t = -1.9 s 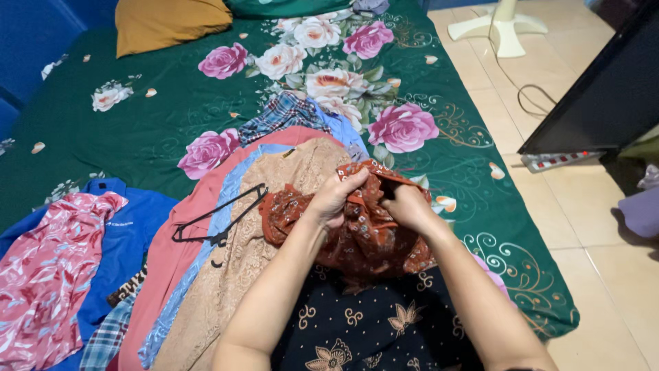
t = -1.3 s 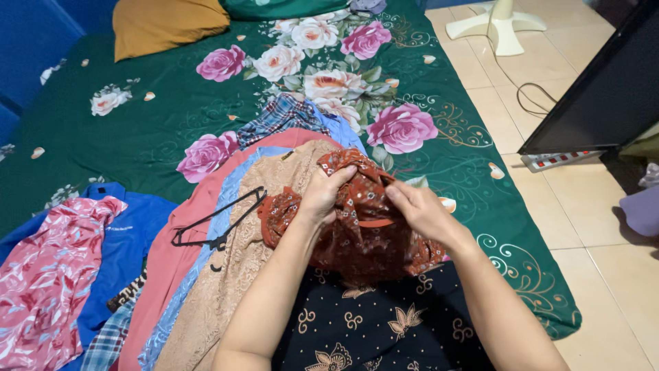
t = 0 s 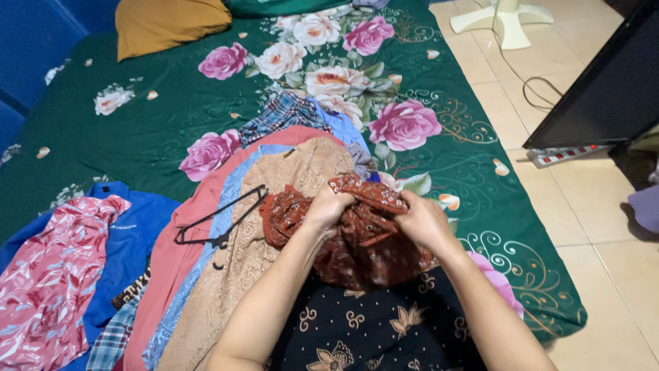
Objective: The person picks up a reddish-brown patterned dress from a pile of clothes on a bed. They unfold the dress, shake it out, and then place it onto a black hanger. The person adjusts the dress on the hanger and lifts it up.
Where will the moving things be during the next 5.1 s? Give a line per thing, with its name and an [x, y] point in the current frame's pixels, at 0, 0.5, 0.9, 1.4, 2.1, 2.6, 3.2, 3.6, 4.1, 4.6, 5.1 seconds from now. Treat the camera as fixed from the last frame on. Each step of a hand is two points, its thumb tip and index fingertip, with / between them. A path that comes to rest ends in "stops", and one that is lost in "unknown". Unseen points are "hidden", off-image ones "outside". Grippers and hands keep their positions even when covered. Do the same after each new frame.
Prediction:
reddish-brown floral dress: [366, 229] [369, 231] [374, 227] [375, 230] [359, 221] [378, 241] [372, 246] [369, 242] [369, 227] [371, 244] [380, 226]
left hand: [359, 198]/[368, 186] [359, 211]/[365, 202] [362, 216]/[366, 199] [366, 220]/[379, 189] [342, 193]/[347, 175] [397, 192]/[387, 174] [382, 197]/[372, 192] [386, 186]/[387, 184] [324, 196]/[332, 188] [397, 196]/[389, 183] [361, 177]/[381, 171]
right hand: [397, 215]/[397, 194] [390, 220]/[386, 203] [404, 199]/[395, 185] [397, 204]/[384, 189] [410, 189]/[410, 190] [407, 167]/[397, 163] [406, 192]/[396, 189] [377, 224]/[369, 217] [440, 166]/[437, 167] [416, 165]/[413, 169] [426, 190]/[420, 172]

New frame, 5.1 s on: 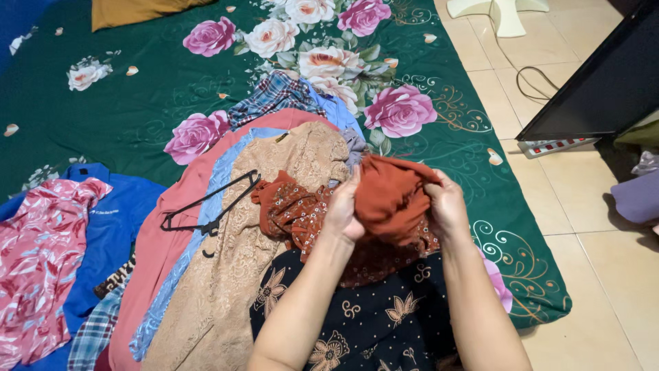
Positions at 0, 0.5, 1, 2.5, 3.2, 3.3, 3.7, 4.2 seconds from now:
reddish-brown floral dress: [376, 222] [370, 225] [371, 226] [355, 224] [377, 218] [382, 215] [380, 205] [349, 220]
left hand: [359, 172]/[378, 166] [360, 174]/[368, 168] [370, 184]/[374, 182] [271, 215]/[272, 210] [281, 209]/[251, 189] [283, 216]/[254, 198] [232, 205]/[232, 203] [202, 226]/[193, 221]
right hand: [422, 186]/[415, 168] [415, 186]/[390, 183] [411, 180]/[400, 172] [410, 193]/[408, 190] [463, 175]/[467, 169] [477, 177]/[485, 168] [496, 166]/[493, 159] [442, 200]/[435, 189]

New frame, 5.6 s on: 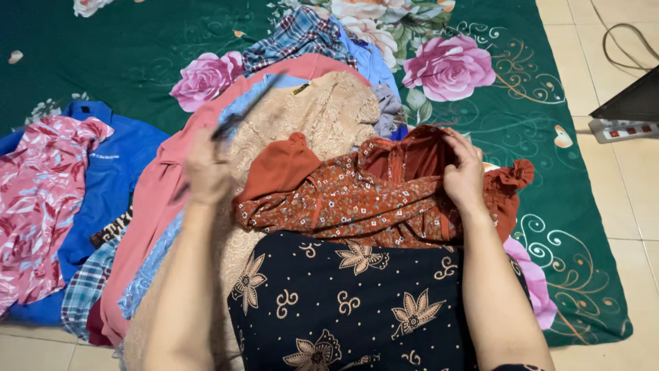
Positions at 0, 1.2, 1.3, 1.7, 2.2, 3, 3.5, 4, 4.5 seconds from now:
reddish-brown floral dress: [376, 198] [379, 209] [378, 207] [378, 206] [378, 213] [378, 239] [396, 219] [413, 218] [401, 219]
black plastic hanger: [224, 131] [371, 142] [351, 130] [287, 127] [270, 164] [392, 195] [437, 150] [429, 158] [458, 160]
left hand: [218, 147]/[223, 130] [382, 132]/[377, 118] [352, 129]/[348, 121] [283, 120]/[287, 109] [282, 132]/[259, 115] [399, 183]/[398, 177] [380, 180]/[378, 172] [389, 201]/[406, 176] [327, 171]/[342, 161]
right hand: [454, 170]/[445, 138] [435, 132]/[436, 128] [443, 131]/[444, 128] [475, 141]/[476, 139] [491, 133]/[480, 137] [413, 177]/[412, 161] [496, 168]/[493, 150] [494, 172]/[493, 153] [520, 172]/[517, 155]

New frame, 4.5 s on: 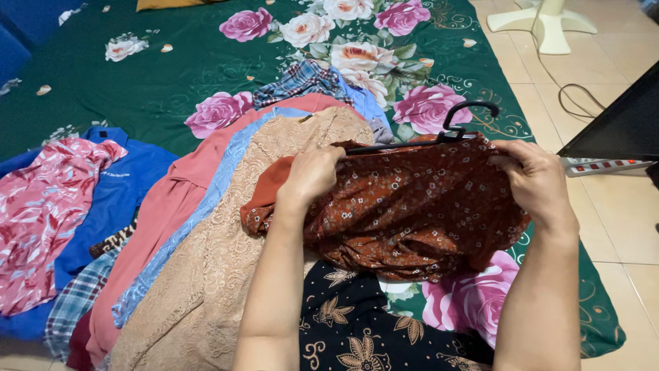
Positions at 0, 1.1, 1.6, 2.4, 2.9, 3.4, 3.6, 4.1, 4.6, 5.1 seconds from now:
reddish-brown floral dress: [396, 208] [376, 219] stops
black plastic hanger: [445, 141] [387, 232] stops
left hand: [327, 166]/[341, 158] [361, 187]/[359, 179] [368, 192]/[366, 171] [359, 191]/[359, 185] [364, 179]/[360, 177] [373, 186]/[374, 173] [371, 190]/[369, 181] [375, 188]/[369, 182] [370, 185]/[374, 178] [377, 184]/[377, 175]
right hand: [498, 159]/[494, 144] [400, 188]/[393, 181] [387, 187]/[382, 182] [388, 186]/[382, 181] [376, 187]/[367, 175] [377, 183]/[378, 172] [375, 184]/[378, 174] [376, 184]/[378, 174] [379, 179]/[381, 169] [382, 180]/[383, 185]

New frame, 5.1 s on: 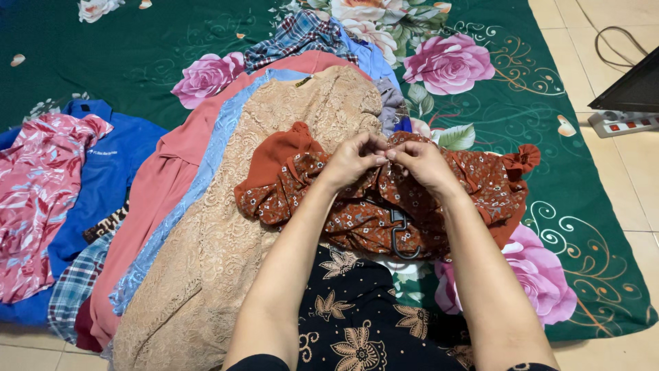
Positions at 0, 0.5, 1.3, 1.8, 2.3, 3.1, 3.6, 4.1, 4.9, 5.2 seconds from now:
reddish-brown floral dress: [381, 196] [380, 197] [380, 196] [382, 195] [381, 196] [382, 202] [382, 190] [381, 195] [387, 163] [388, 201]
black plastic hanger: [396, 215] [396, 215] [396, 215] [396, 215] [396, 215] [396, 215] [395, 212] [377, 121] [391, 34] [395, 44]
left hand: [384, 159]/[385, 148] [388, 157]/[387, 147] [385, 158]/[371, 159] [389, 157]/[388, 143] [391, 154]/[384, 145] [383, 173]/[390, 170] [382, 261]/[398, 249] [375, 105]/[379, 99] outside outside
right hand: [390, 154]/[392, 160] [392, 155]/[391, 158] [390, 154]/[391, 156] [394, 149]/[393, 154] [397, 149]/[395, 152] [403, 158]/[393, 146] [432, 190]/[433, 191] [420, 131]/[431, 116] [453, 100]/[454, 89] [466, 149]/[473, 141]

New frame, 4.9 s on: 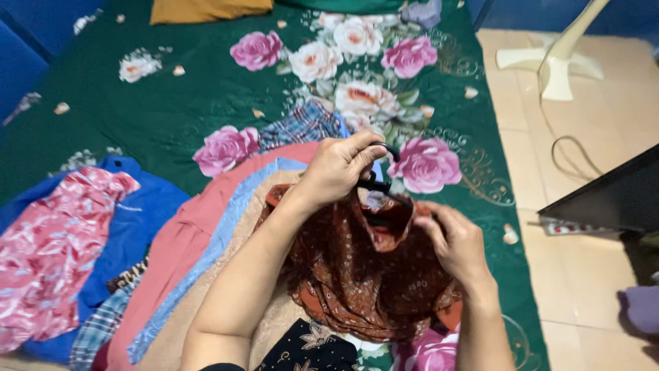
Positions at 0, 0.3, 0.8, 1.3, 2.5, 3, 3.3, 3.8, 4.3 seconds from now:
reddish-brown floral dress: [366, 268] [359, 313] outside outside hidden outside outside [405, 368] outside
black plastic hanger: [373, 185] [372, 205] [533, 195] hidden hidden hidden hidden outside hidden
left hand: [384, 152]/[387, 147] [390, 158]/[397, 156] [327, 196]/[319, 183] unknown
right hand: [422, 218]/[424, 208] [424, 269]/[432, 261] outside unknown

